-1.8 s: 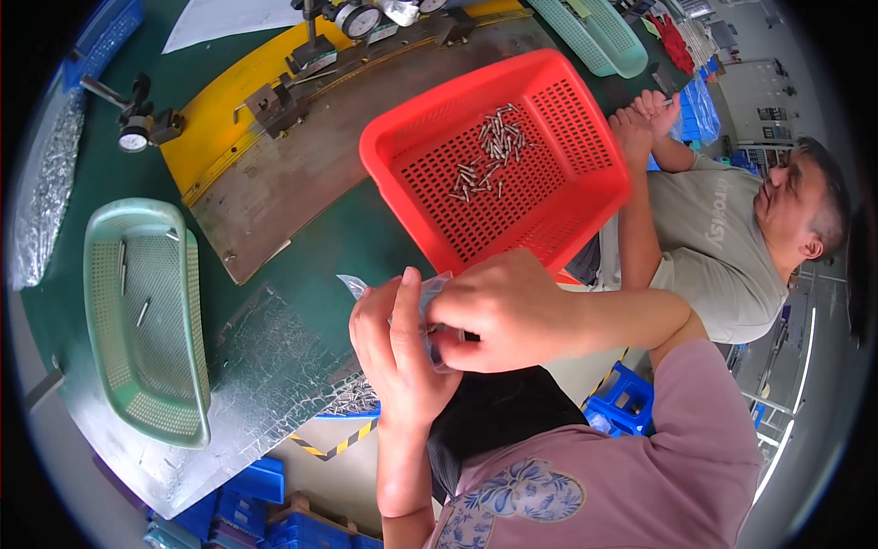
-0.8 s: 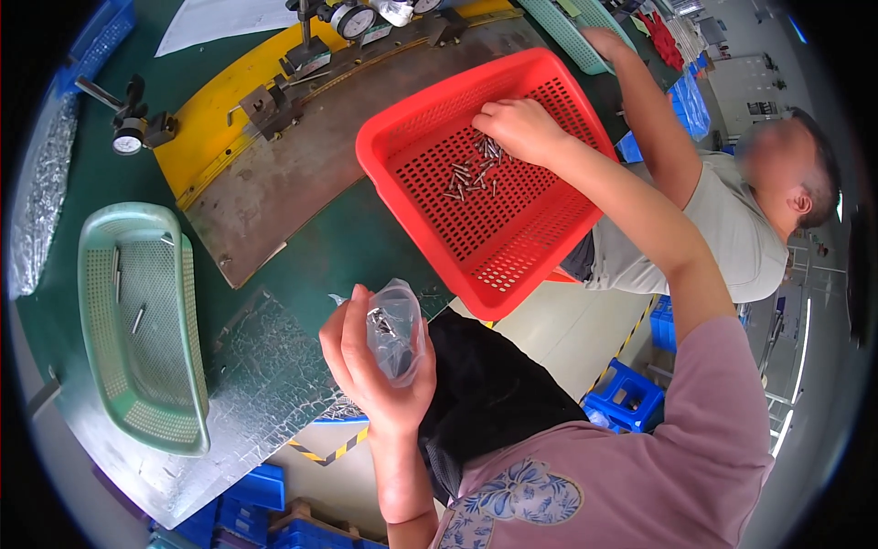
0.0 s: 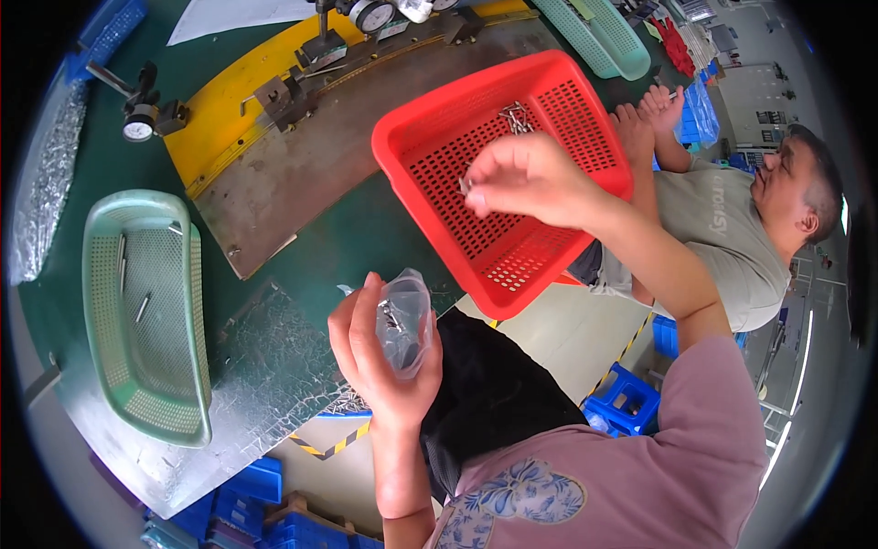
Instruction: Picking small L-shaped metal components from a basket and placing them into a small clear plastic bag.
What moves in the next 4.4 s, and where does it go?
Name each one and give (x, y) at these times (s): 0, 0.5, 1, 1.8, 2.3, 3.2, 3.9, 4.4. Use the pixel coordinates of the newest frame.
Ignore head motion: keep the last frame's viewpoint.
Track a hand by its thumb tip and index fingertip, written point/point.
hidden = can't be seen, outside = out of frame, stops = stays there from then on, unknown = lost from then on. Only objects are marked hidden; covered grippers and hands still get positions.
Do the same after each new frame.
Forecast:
small clear plastic bag: (403, 321) (415, 320) (442, 347) (421, 324) (407, 327) (432, 327) (426, 327) (422, 323)
pinch of small metal components: (465, 185) (451, 276) hidden hidden hidden hidden hidden hidden
pinch of small metal components: hidden hidden hidden hidden (474, 169) (484, 280) hidden hidden
left hand: (422, 315)/(371, 275) (431, 312)/(382, 270) (452, 330)/(419, 271) (436, 319)/(392, 275) (423, 320)/(373, 280) (446, 318)/(400, 279) (443, 321)/(390, 281) (438, 317)/(387, 276)
right hand: (474, 200)/(471, 191) (464, 286)/(452, 283) (464, 327)/(454, 320) (486, 150)/(500, 139) (480, 170)/(482, 166) (489, 285)/(473, 290) (502, 178)/(498, 169) (501, 161)/(506, 153)

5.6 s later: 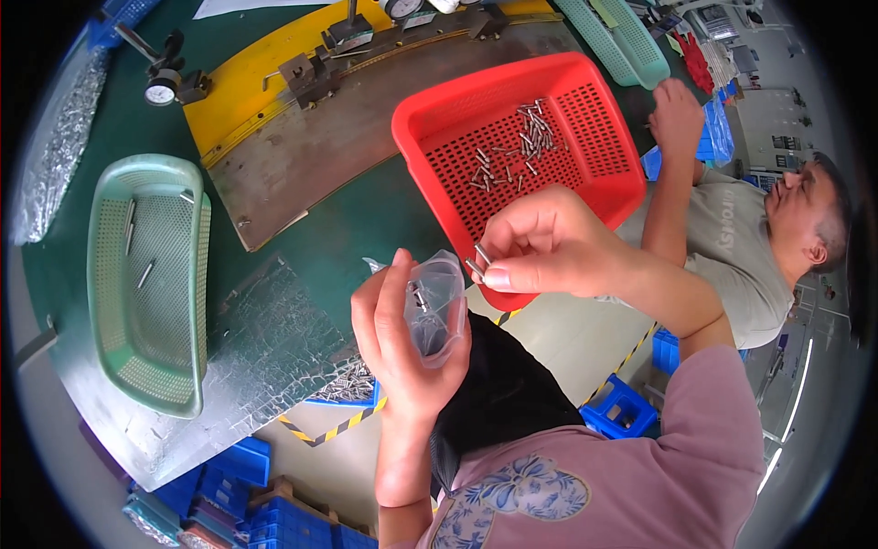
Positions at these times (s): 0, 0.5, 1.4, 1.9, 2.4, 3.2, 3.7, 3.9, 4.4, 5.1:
small clear plastic bag: (435, 306) (434, 308) (426, 313) (421, 313) (416, 313) (425, 311) (421, 312) (420, 314) (422, 300) (415, 317)
pinch of small metal components: hidden hidden (480, 154) (476, 150) (481, 159) (462, 264) (440, 296) (437, 292) hidden hidden
right hand: (488, 279)/(481, 272) (471, 282)/(466, 279) (492, 163)/(494, 158) (480, 157)/(483, 153) (485, 166)/(489, 161) (476, 267)/(453, 268) (454, 304)/(439, 290) (452, 298)/(440, 290) (446, 342)/(430, 331) (495, 181)/(488, 174)

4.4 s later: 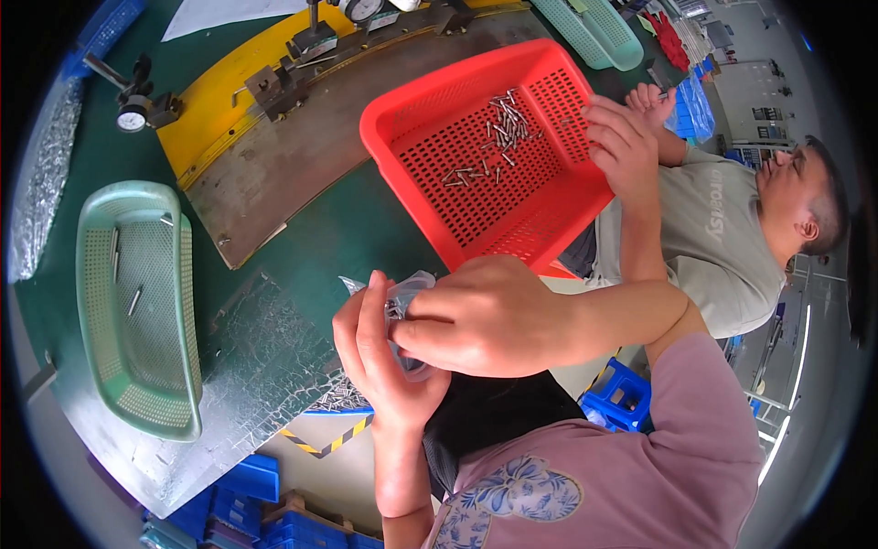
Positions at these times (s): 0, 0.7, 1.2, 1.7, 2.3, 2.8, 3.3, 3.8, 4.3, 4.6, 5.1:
small clear plastic bag: (405, 305) (400, 323) (398, 322) (397, 322) (413, 317) (416, 316) (416, 315) (414, 316) (400, 318) stops
pinch of small metal components: hidden hidden hidden (454, 183) (448, 255) (439, 261) (437, 286) hidden hidden hidden hidden
right hand: (433, 345)/(415, 335) (473, 177)/(465, 171) (479, 182)/(476, 176) (467, 188)/(468, 179) (456, 268)/(447, 264) (450, 267)/(433, 268) (448, 305)/(439, 289) (493, 164)/(495, 154) (484, 175)/(489, 161) (476, 162)/(480, 154) (481, 170)/(480, 161)

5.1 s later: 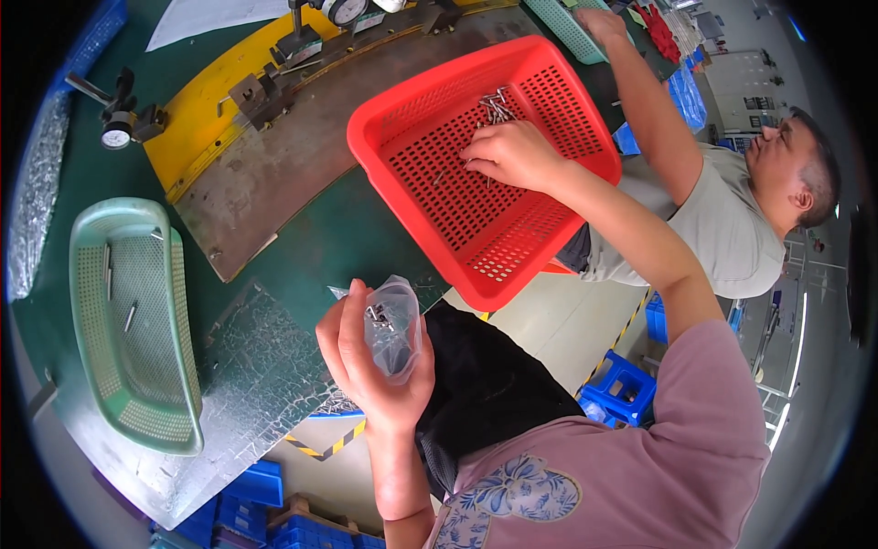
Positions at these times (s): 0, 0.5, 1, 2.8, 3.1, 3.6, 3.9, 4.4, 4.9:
small clear plastic bag: (391, 328) (384, 329) (398, 326) (402, 329) (394, 333) (402, 325) (418, 323) stops
pinch of small metal components: (462, 156) (461, 156) (450, 279) hidden hidden hidden hidden hidden hidden
pinch of small metal components: hidden hidden hidden hidden (491, 174) (460, 232) (457, 287) (454, 282) hidden
left hand: (410, 322)/(355, 281) (403, 322)/(348, 281) (417, 318)/(357, 275) (421, 322)/(370, 280) (415, 324)/(355, 284) (420, 316)/(364, 276) (436, 314)/(381, 268) stops
right hand: (472, 170)/(471, 161) (459, 168)/(473, 161) (460, 289)/(453, 287) (483, 171)/(491, 167) (497, 176)/(500, 169) (469, 247)/(467, 237) (470, 309)/(471, 290) (468, 306)/(471, 285) (459, 221)/(458, 205)

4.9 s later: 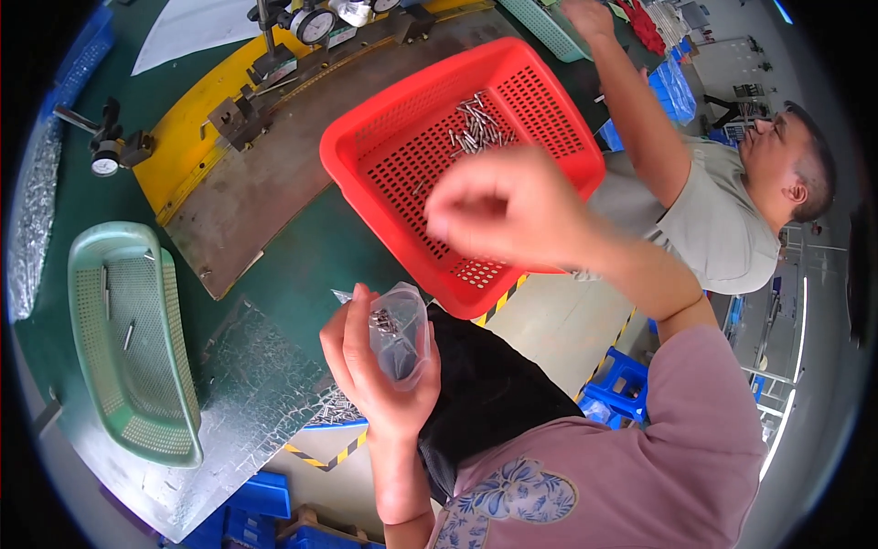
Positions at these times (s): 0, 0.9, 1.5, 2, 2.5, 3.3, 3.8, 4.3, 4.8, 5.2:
pinch of small metal components: hidden hidden (473, 143) (458, 249) (452, 260) (446, 270) (446, 273) (401, 341) hidden hidden
right hand: (438, 228)/(436, 213) (480, 149)/(481, 138) (484, 145)/(483, 137) (470, 270)/(464, 254) (465, 285)/(462, 267) (460, 296)/(460, 280) (458, 279)/(442, 284) (420, 344)/(417, 326) (447, 156)/(474, 156) (417, 185)/(439, 194)

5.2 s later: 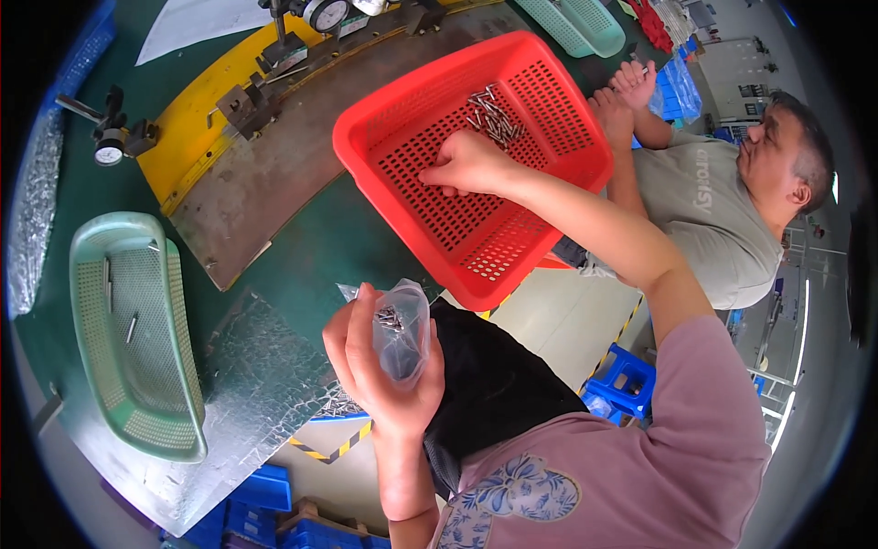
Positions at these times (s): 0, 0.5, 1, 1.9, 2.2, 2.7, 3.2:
pinch of small metal components: hidden (421, 180) (443, 249) hidden hidden hidden hidden
right hand: (422, 178)/(444, 187) (421, 189)/(430, 184) (451, 260)/(439, 264) (433, 220)/(430, 206) (485, 115)/(476, 112) (462, 131)/(472, 136) (446, 172)/(453, 175)

